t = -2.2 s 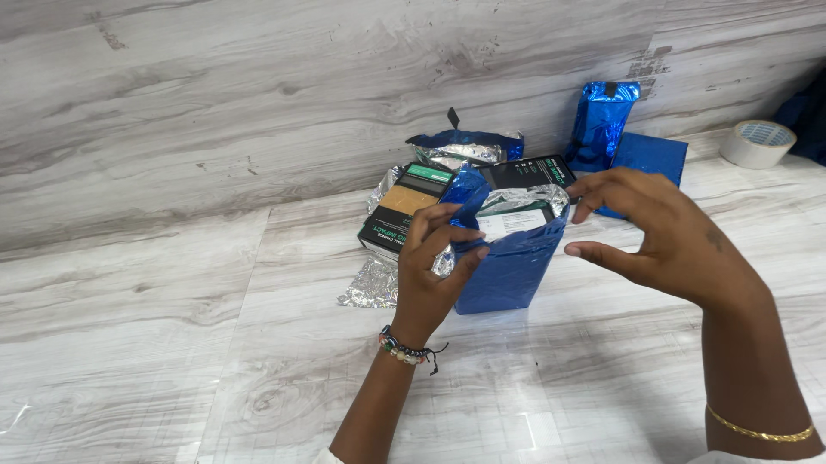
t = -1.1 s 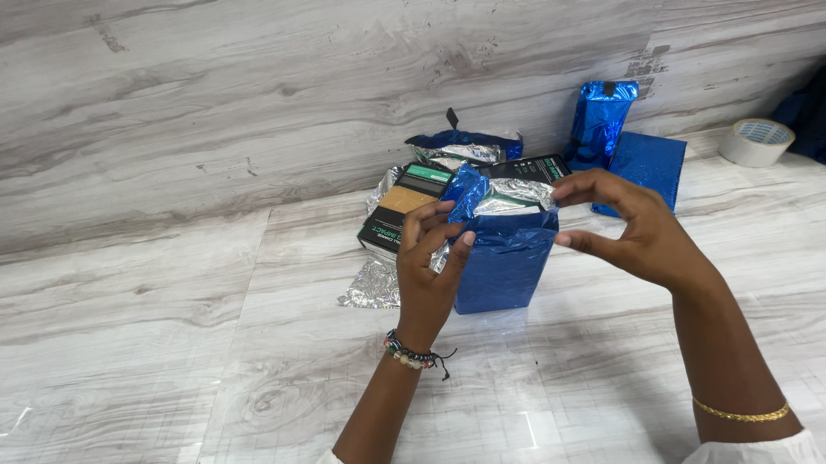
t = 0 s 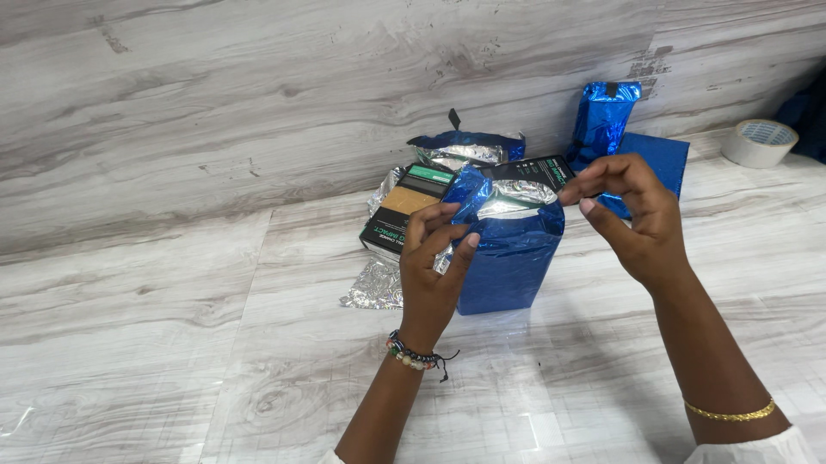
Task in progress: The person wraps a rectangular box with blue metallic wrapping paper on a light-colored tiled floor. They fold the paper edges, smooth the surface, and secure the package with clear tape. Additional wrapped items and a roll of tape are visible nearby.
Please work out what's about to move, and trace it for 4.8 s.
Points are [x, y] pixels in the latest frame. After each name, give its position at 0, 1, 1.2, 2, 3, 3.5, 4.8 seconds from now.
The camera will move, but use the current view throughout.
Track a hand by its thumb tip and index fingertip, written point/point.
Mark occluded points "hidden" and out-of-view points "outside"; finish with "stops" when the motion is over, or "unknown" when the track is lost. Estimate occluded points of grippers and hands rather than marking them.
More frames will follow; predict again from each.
left hand: [478, 239]/[474, 235] [476, 239]/[472, 236] [474, 236]/[471, 231] [480, 237]/[479, 219] [456, 207]/[465, 209] [469, 212]/[473, 206] [466, 217]/[466, 212]
right hand: [579, 202]/[586, 177] [533, 216]/[536, 200] [534, 217]/[535, 207] [547, 220]/[525, 197] [535, 216]/[528, 206] [534, 218]/[527, 205] [554, 228]/[518, 188]

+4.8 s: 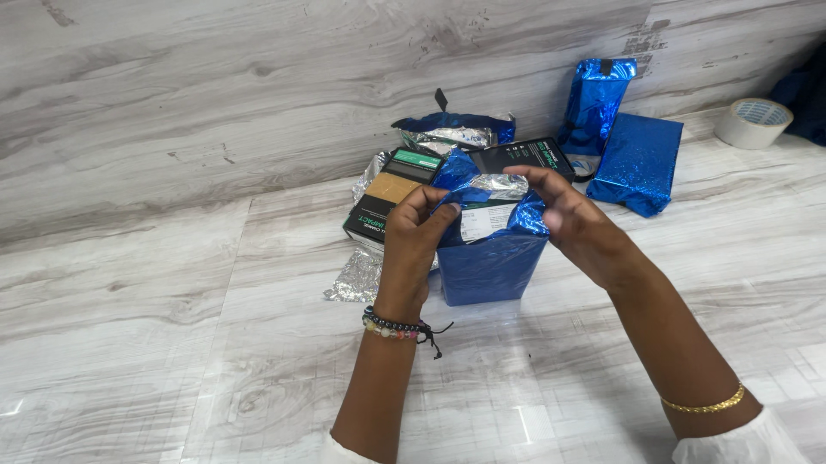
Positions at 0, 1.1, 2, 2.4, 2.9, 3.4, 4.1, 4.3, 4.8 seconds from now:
left hand: [456, 205]/[457, 200] [441, 233]/[434, 231] [457, 219]/[459, 206] stops
right hand: [549, 215]/[510, 174] [521, 220]/[515, 192] [526, 215]/[525, 202] [526, 215]/[530, 206] [536, 215]/[525, 205] [537, 222]/[527, 189] [536, 200]/[537, 193] [559, 185]/[551, 176] [537, 207]/[538, 195]

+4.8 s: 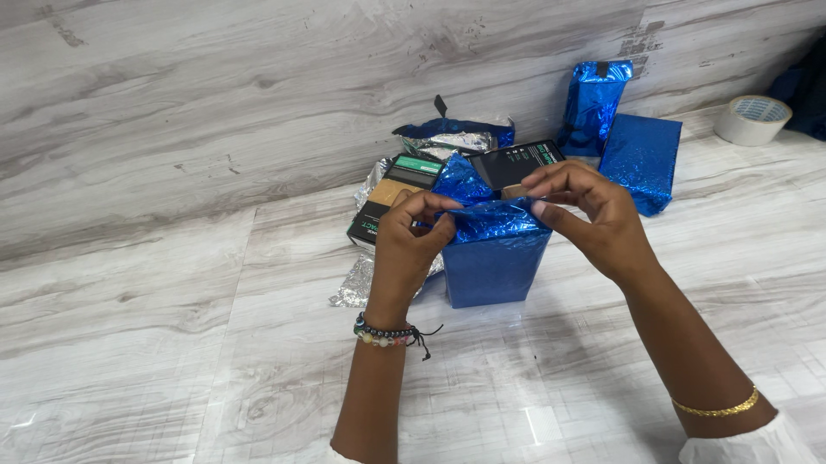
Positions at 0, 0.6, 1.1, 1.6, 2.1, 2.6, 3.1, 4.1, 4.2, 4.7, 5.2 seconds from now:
box wrapped in blue metallic paper: [493, 251] [491, 254] [490, 254] [489, 253] [501, 282] [507, 312] [514, 319] [518, 300] stops
left hand: [455, 221]/[460, 210] [456, 215]/[461, 205] [454, 217]/[463, 213] [471, 234]/[465, 213] [472, 220]/[470, 211] [469, 236]/[462, 240] [475, 246]/[469, 241] [471, 238]/[467, 237] stops
right hand: [532, 208]/[534, 196] [526, 212]/[528, 204] [511, 235]/[514, 222] [510, 219]/[518, 212] [510, 210]/[517, 205] [490, 235]/[495, 232] [492, 241]/[497, 239] [449, 111]/[446, 109] [450, 111]/[448, 109] [450, 115]/[449, 105] [483, 202]/[484, 189]

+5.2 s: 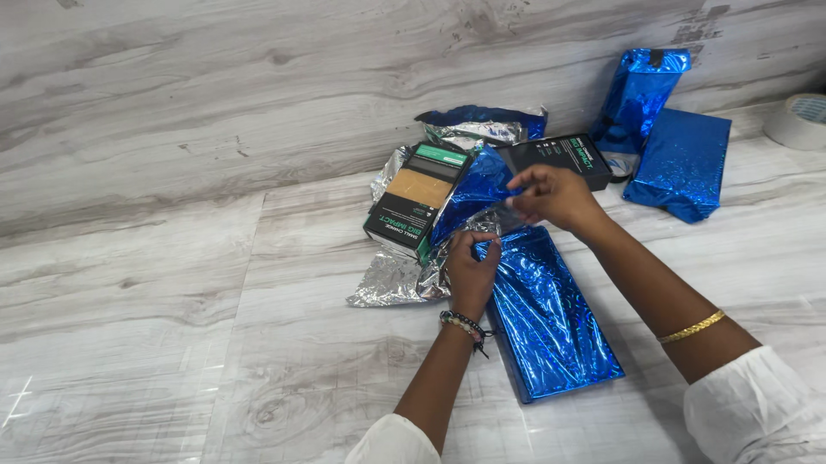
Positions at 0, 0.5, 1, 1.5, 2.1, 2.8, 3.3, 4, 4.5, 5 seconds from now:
box wrapped in blue metallic paper: [545, 313] [554, 324] [556, 326] [556, 326] [555, 327] [553, 327] [555, 335] [560, 322] [525, 283] [583, 230]
small piece of black tape: hidden hidden hidden hidden hidden [528, 247] hidden hidden [514, 209] [565, 157]
left hand: [499, 242]/[493, 239] [500, 245]/[495, 242] [501, 246]/[497, 242] [503, 244]/[496, 244] [504, 246]/[497, 245] [503, 245]/[499, 243] [511, 251]/[507, 243] [505, 249]/[478, 224] [494, 263]/[445, 232] [500, 268]/[472, 226]
right hand: [510, 204]/[511, 190] [507, 222]/[516, 212] [513, 230]/[519, 220] [522, 234]/[524, 223] [523, 250]/[540, 232] [549, 246]/[552, 241] [524, 251]/[536, 261] [545, 236]/[542, 235] [557, 272]/[539, 246] [643, 243]/[602, 214]

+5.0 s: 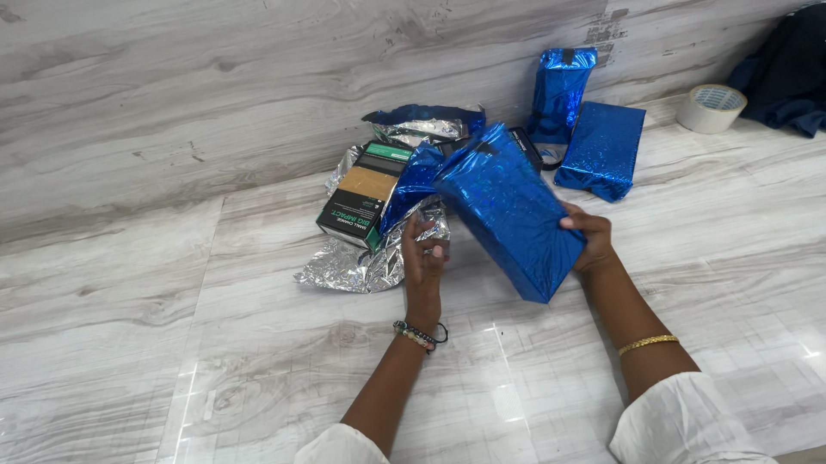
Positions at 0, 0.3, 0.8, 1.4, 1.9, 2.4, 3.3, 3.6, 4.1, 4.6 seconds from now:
box wrapped in blue metallic paper: [511, 213] [606, 135] [624, 153] stops
black and green cardboard box: [365, 193] [365, 193] [365, 193] [372, 201] [425, 217] [455, 219] [517, 188] [517, 189] [518, 222] [484, 240]
crumpled blue and silver wrapping sheet: [388, 233] [388, 233] [388, 233] [388, 233] [376, 247] [386, 255] [398, 242] [366, 235] [358, 239] [388, 257]
small piece of black tape: [487, 148] [639, 69] [676, 135] stops
left hand: [437, 250]/[415, 216] [442, 244]/[418, 218] [411, 238]/[379, 214] [392, 235]/[327, 215] [467, 269]/[449, 243] [491, 297]/[471, 267] [417, 247]/[396, 277] [354, 248]/[364, 273] [374, 259]/[385, 273] [443, 303]/[437, 291]
right hand: [567, 222]/[534, 200] [626, 181]/[615, 169] [622, 175]/[624, 187] [496, 229]/[502, 221] [486, 221]/[460, 224] [492, 229]/[473, 216] [542, 209]/[519, 205] [549, 205]/[528, 203] [553, 209]/[507, 198] [519, 217]/[477, 211]

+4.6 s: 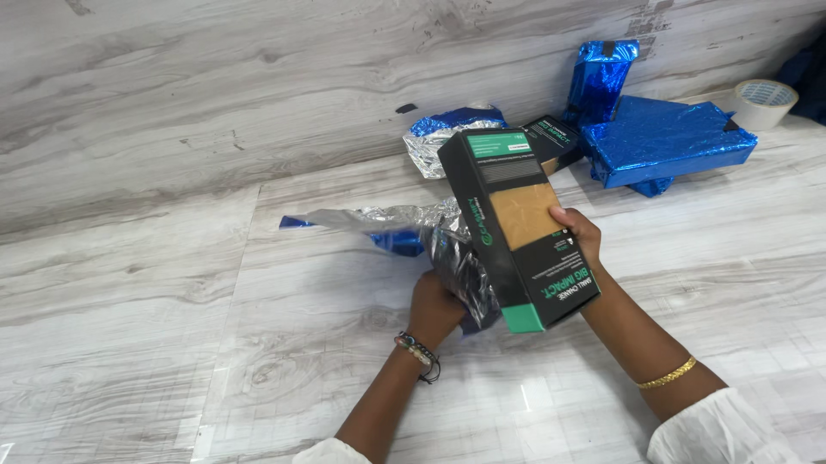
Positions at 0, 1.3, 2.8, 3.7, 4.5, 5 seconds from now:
black and green cardboard box: [519, 227] [599, 239] [596, 212] [537, 250] [544, 245] [571, 233]
crumpled blue and silver wrapping sheet: [419, 242] [459, 275] [499, 306] [477, 294] [478, 282] [478, 280]
left hand: [472, 290]/[467, 277] [484, 359]/[470, 283] [480, 317]/[449, 259] [441, 306]/[403, 247] [460, 328]/[457, 270] [495, 365]/[514, 327]
right hand: [557, 205]/[512, 198] [594, 228]/[596, 211] [589, 231]/[584, 206] [531, 288]/[513, 243] [540, 293]/[544, 222] [553, 267]/[570, 201]

